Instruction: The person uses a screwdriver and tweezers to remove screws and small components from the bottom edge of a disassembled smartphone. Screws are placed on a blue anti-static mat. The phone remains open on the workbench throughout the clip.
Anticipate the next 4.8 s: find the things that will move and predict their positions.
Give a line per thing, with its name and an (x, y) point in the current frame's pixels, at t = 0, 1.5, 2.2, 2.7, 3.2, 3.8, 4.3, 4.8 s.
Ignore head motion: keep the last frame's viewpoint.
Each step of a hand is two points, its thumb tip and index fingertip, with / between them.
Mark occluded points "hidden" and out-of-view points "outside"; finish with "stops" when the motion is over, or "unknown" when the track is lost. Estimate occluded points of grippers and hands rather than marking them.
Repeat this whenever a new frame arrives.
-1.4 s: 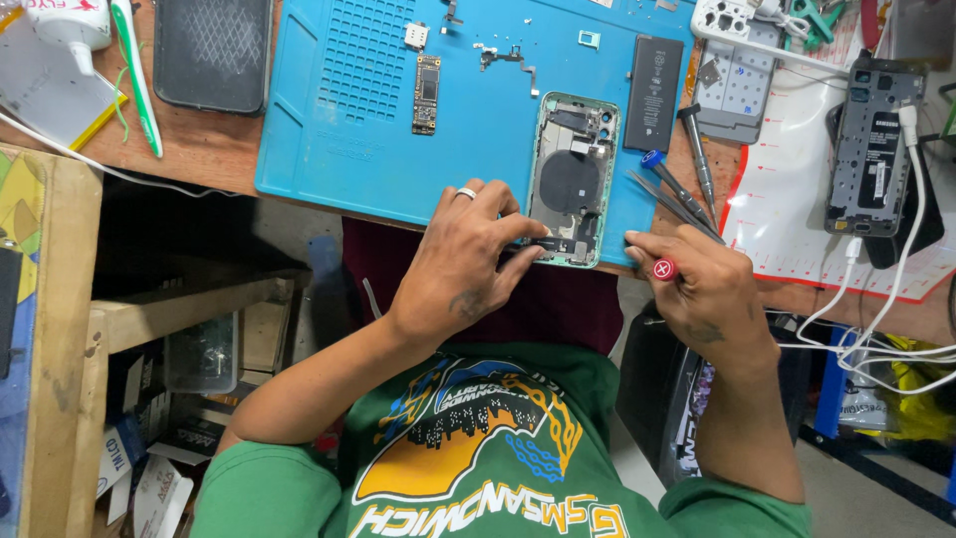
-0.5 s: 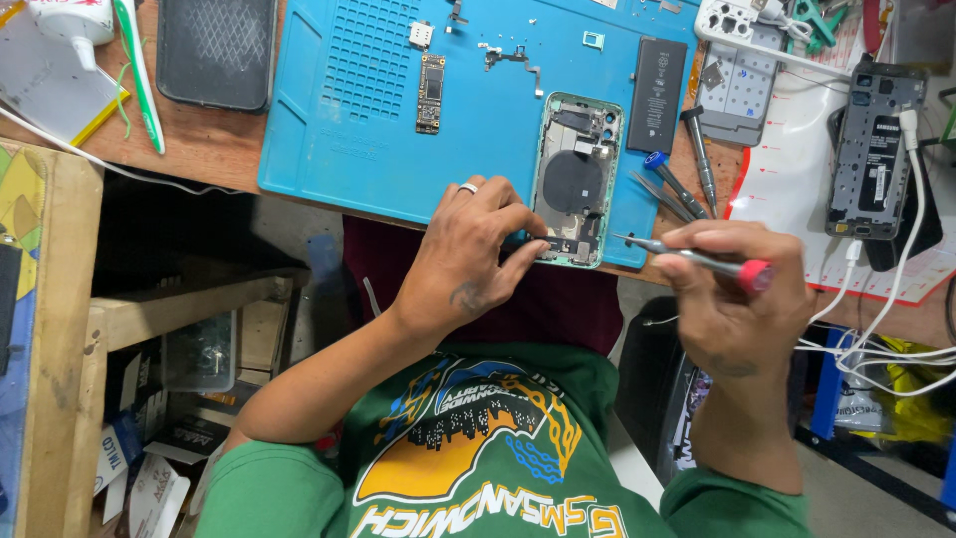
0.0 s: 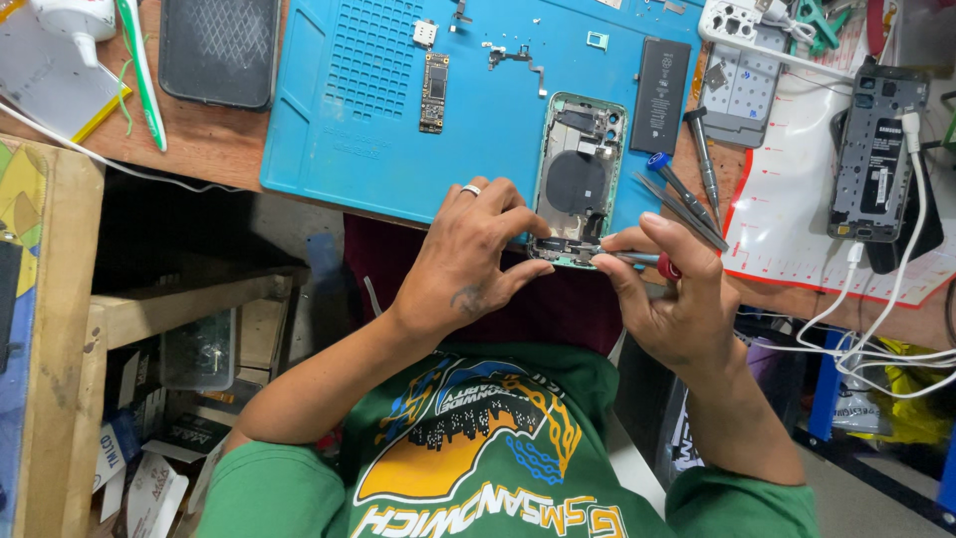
red-capped precision screwdriver: (630, 259) (609, 251) (607, 250) (607, 252) (612, 246) (619, 247) (633, 246) (640, 243)
left hand: (550, 272)/(541, 235) (546, 253)/(541, 232) (546, 248)/(541, 235) (547, 247)/(539, 235) (546, 245)/(539, 236) (544, 245)/(538, 236) (562, 255)/(560, 229) (557, 241)/(550, 232)
right hand: (602, 259)/(655, 221) (605, 262)/(634, 235) (611, 256)/(645, 218) (604, 262)/(644, 228) (611, 252)/(652, 212) (621, 253)/(661, 220) (643, 249)/(692, 218) (648, 248)/(694, 217)

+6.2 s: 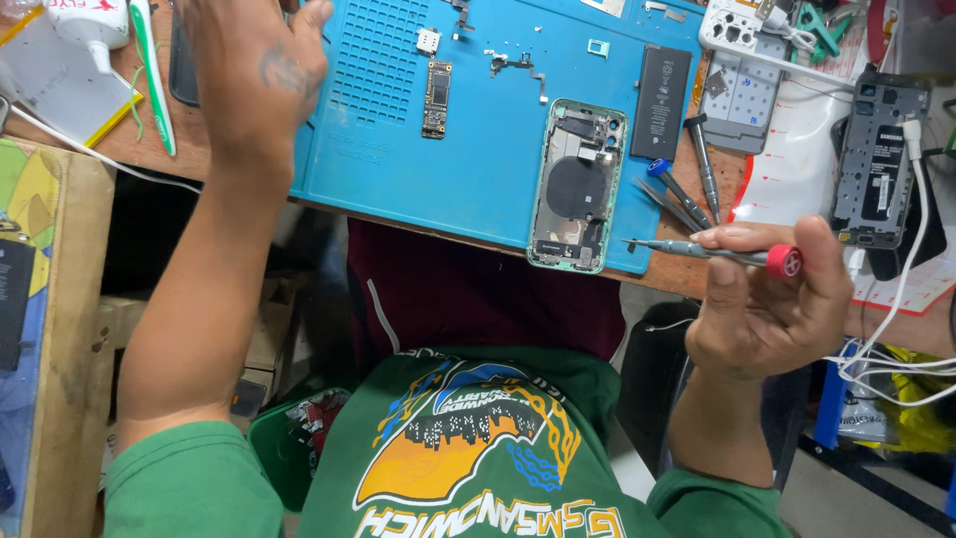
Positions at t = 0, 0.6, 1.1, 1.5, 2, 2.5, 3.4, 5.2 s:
red-capped precision screwdriver: (714, 251) (706, 237) (689, 244) (715, 271) (745, 258) (676, 296) (647, 313) (673, 309)
metal tweezers: (668, 206) (668, 206) (661, 227) (609, 262) (605, 261) (596, 267) (598, 276) (626, 274)
left hand: (337, 12)/(305, 1) (546, 251)/(543, 237) stops
right hand: (723, 255)/(811, 225) (680, 231)/(693, 203) (675, 242)/(676, 227) (651, 290)/(629, 263) (660, 300)/(628, 266) (633, 308)/(617, 274) (607, 296)/(612, 280) (630, 288)/(639, 270)

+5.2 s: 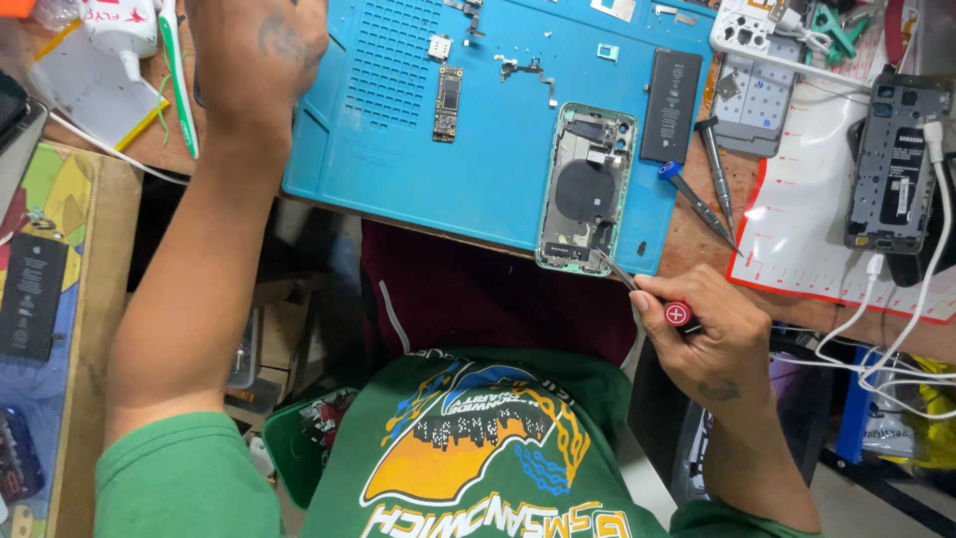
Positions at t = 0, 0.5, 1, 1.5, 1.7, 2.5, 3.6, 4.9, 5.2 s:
red-capped precision screwdriver: (680, 315) (680, 314) (687, 297) (688, 299) (688, 297) (684, 297) stops
metal tweezers: (627, 279) (627, 277) (646, 265) (642, 269) (641, 268) (639, 266) (634, 271) stops
right hand: (636, 293)/(645, 276) (637, 293)/(647, 274) (645, 280)/(661, 256) (643, 284)/(658, 264) (642, 283)/(658, 264) (640, 284)/(655, 263) stops

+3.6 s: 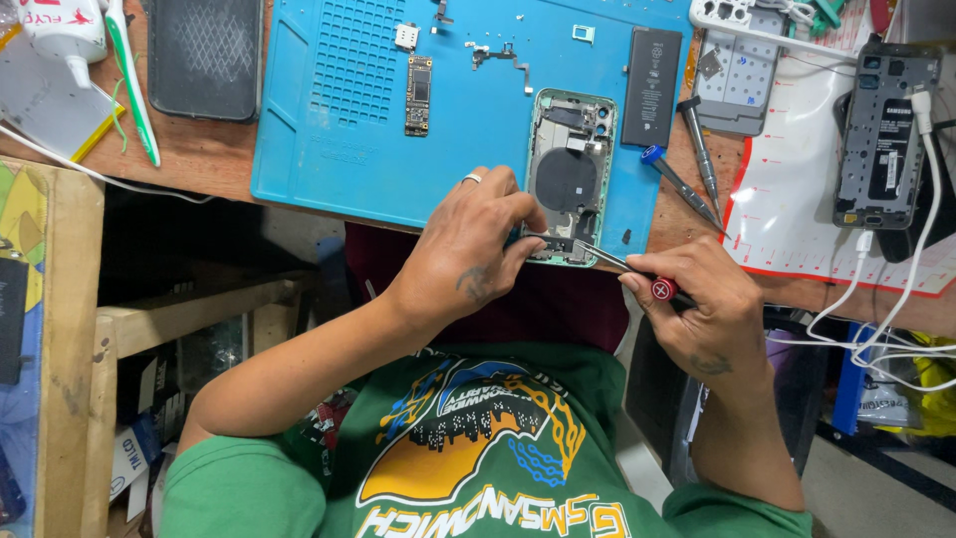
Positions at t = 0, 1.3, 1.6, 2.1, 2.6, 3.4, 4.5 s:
red-capped precision screwdriver: (665, 290) (659, 292) (664, 290) (703, 262) (695, 255) (712, 254) (667, 275)
metal tweezers: (618, 265) (608, 265) (614, 263) (673, 222) (664, 215) (652, 203) (652, 203)
left hand: (537, 246)/(534, 225) (544, 240)/(536, 231) (544, 235)/(534, 227) (534, 275)/(533, 231) (535, 278)/(532, 235) (536, 272)/(536, 233) (538, 270)/(532, 213)
right hand: (624, 279)/(635, 259) (624, 282)/(629, 258) (627, 279)/(634, 257) (683, 238)/(693, 227) (673, 235)/(687, 227) (689, 235)/(704, 211) (637, 273)/(696, 238)

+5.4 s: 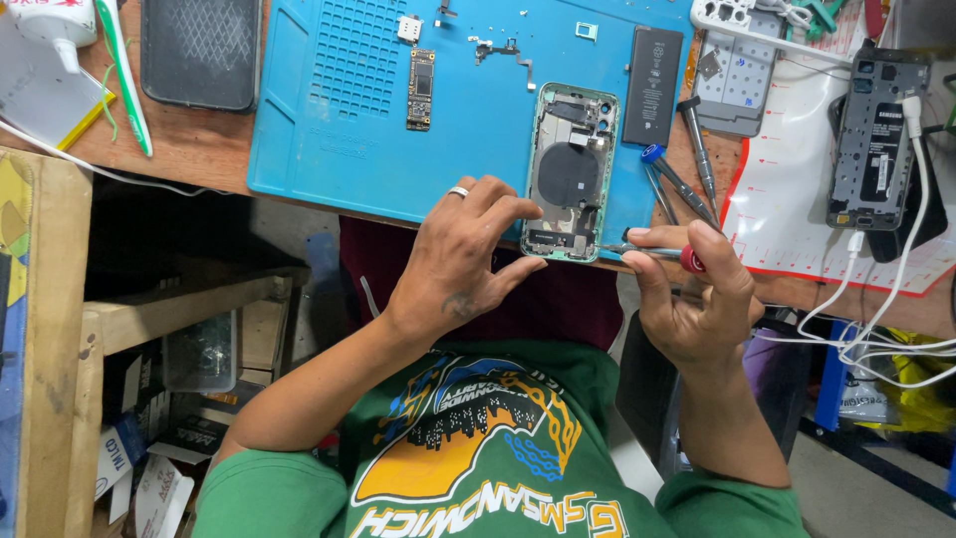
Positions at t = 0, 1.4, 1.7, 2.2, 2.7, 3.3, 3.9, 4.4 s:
red-capped precision screwdriver: (654, 253) (644, 253) (645, 250) (643, 257) (644, 254) (673, 254) (667, 256) (684, 254)
left hand: (540, 263)/(531, 213) (540, 262)/(530, 212) (542, 262)/(531, 212) (541, 263)/(530, 210) (541, 265)/(530, 212) (549, 257)/(543, 218) (562, 246)/(560, 232) (305, 41)/(289, 40)
right hand: (631, 257)/(701, 225) (630, 263)/(676, 231) (643, 262)/(680, 232) (625, 267)/(669, 234) (637, 258)/(680, 229) (697, 255)/(722, 226) (705, 265)/(770, 228) (715, 267)/(795, 231)

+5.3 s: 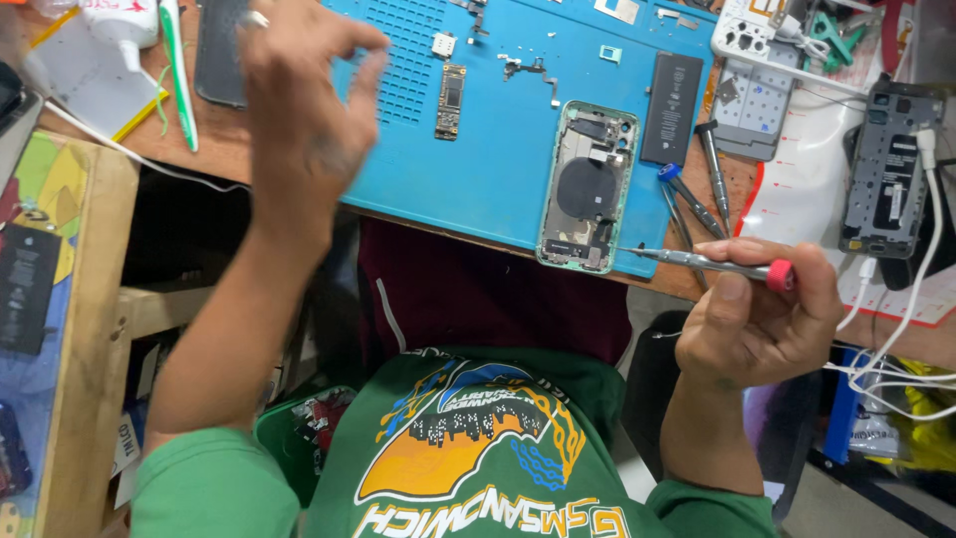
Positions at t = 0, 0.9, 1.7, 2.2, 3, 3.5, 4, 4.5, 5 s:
red-capped precision screwdriver: (705, 263) (662, 279) (646, 278) (685, 278) (662, 275) (652, 279) (644, 275) (663, 276) (661, 280)
left hand: (389, 64)/(381, 58) (574, 279)/(576, 252) (577, 276)/(574, 246) (588, 270)/(583, 260) stops
right hand: (736, 278)/(802, 248) (672, 281)/(708, 267) (637, 284)/(691, 280) (678, 279)/(745, 271) (655, 281)/(713, 272) (644, 282)/(698, 280) (643, 279)/(684, 264) (666, 289)/(703, 266) (657, 287)/(700, 263)

